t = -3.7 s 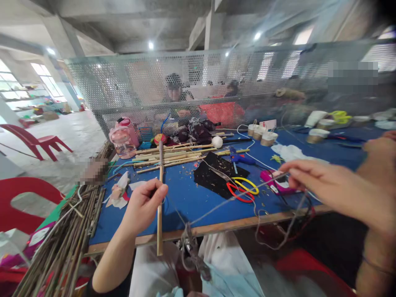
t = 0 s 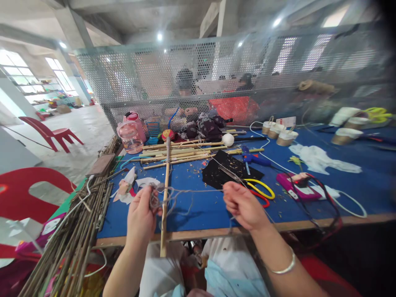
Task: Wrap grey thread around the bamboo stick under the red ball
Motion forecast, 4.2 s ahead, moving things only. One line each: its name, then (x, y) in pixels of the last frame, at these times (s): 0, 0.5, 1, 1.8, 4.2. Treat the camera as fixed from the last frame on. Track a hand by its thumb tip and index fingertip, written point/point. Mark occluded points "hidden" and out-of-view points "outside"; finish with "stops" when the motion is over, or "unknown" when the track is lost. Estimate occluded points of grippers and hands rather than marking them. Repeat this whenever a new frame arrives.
grey thread: (170, 195) (171, 209) (136, 223) (126, 232) (170, 227)
left hand: (154, 187)/(158, 193) (120, 189)/(130, 188) (59, 201)/(89, 223) (86, 224)/(109, 242) (164, 197)/(173, 205)
right hand: (224, 190)/(226, 197) (353, 233)/(335, 239) unknown

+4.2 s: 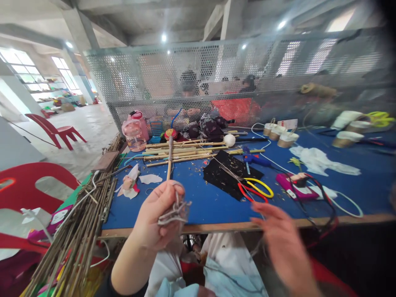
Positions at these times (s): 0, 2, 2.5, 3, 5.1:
grey thread: (175, 213) (201, 201) (203, 204) (258, 247) (189, 225)
left hand: (170, 186)/(178, 194) (147, 182)/(152, 194) (151, 176)/(129, 158) (188, 197)/(174, 163) (236, 279)/(247, 271)

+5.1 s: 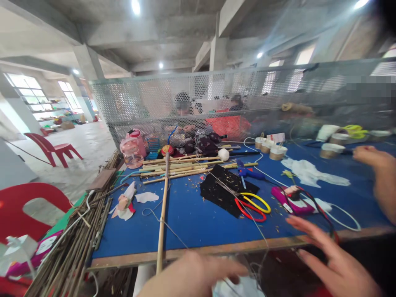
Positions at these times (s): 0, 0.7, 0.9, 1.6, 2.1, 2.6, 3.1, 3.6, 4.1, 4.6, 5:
bamboo stick with red and yellow ball: (165, 199) (165, 199) (165, 199) (165, 199) (175, 195) (176, 197) (178, 196) (168, 202) (174, 196) (178, 182) (178, 183)
grey thread: (186, 246) (176, 236) (176, 223) (185, 227) (190, 223) (197, 206) (179, 225) (181, 230) (183, 226) (184, 213) (185, 215)
left hand: outside/(245, 295) (156, 213)/(161, 215) (167, 206)/(172, 206) (162, 180)/(160, 186) (175, 177)/(171, 181) (172, 175)/(173, 175) (171, 174)/(172, 173) (179, 182)/(179, 178) (182, 182)/(181, 175) (182, 178)/(177, 166) (184, 179)/(178, 169)
right hand: (302, 245)/(293, 220) (174, 189)/(176, 190) (179, 179)/(181, 181) (181, 181)/(182, 184) (174, 182)/(178, 188) (196, 208)/(199, 215) (232, 238)/(227, 235) (175, 182)/(174, 188) (183, 175)/(178, 180) (181, 177)/(182, 180) (185, 174)/(185, 179)

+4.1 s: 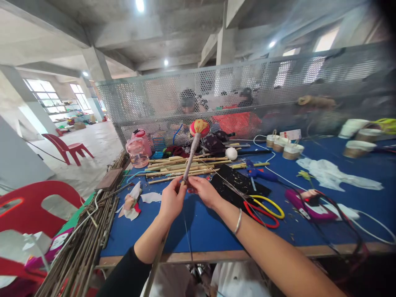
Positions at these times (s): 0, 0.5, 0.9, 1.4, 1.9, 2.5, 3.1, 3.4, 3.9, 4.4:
bamboo stick with red and yellow ball: (178, 200) (182, 185) (182, 186) (179, 187) (178, 187) (181, 186) (186, 187) (186, 187) (190, 190) (187, 189)
grey thread: (187, 231) (189, 217) (189, 219) (201, 216) (202, 219) stops
left hand: (186, 185)/(185, 178) (186, 180)/(181, 168) (188, 182)/(182, 171) (185, 179)/(182, 174) (183, 177)/(181, 174) (188, 177)/(184, 175) (190, 177)/(192, 180) (189, 178)/(192, 185) (192, 180)/(196, 187) (190, 177)/(194, 184)
right hand: (186, 178)/(182, 183) (185, 179)/(186, 183) (189, 176)/(190, 181) (191, 174)/(190, 174) (188, 180)/(182, 176) (192, 174)/(190, 176) (192, 174)/(188, 174) (191, 176)/(185, 177) (192, 175)/(190, 177) (192, 176)/(189, 177)

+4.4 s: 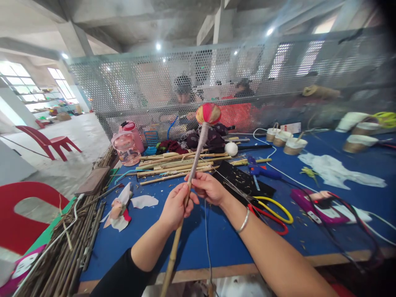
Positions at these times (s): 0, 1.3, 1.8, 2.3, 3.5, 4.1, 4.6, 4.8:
bamboo stick with red and yellow ball: (186, 198) (192, 199) (192, 198) (187, 202) (188, 198) (186, 192) (186, 188) (185, 186)
grey thread: (207, 234) (215, 235) (216, 234) (218, 237) (215, 231) (211, 221) (209, 214) (208, 212)
left hand: (189, 182)/(194, 189) (193, 187)/(195, 196) (197, 186)/(200, 192) (190, 185)/(193, 192) (194, 186)/(194, 192) (187, 181)/(192, 189) (192, 184)/(190, 190) (190, 182)/(187, 190)
right hand: (192, 180)/(188, 180) (194, 180)/(192, 180) (193, 181)/(190, 181) (191, 180)/(192, 182) (191, 178)/(189, 180) (188, 176)/(188, 179) (185, 176)/(186, 179) (184, 174)/(184, 178)

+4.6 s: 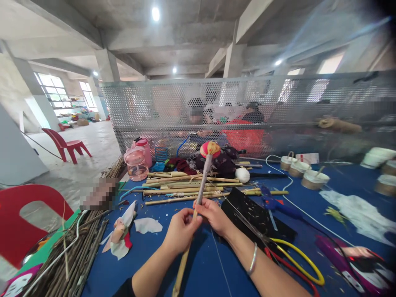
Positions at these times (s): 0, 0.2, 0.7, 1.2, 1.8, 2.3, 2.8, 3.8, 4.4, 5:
grey thread: (219, 256) (218, 253) (217, 255) (219, 258) (220, 262) (226, 270) (227, 270) (227, 270) (233, 279) (227, 271)
left hand: (202, 215)/(198, 220) (199, 212)/(195, 220) (196, 209)/(193, 216) (198, 212)/(191, 220) (197, 211)/(199, 221) (197, 212)/(198, 220) (199, 212)/(198, 219) (204, 222)/(196, 223) (202, 217)/(195, 221) (198, 212)/(199, 220)

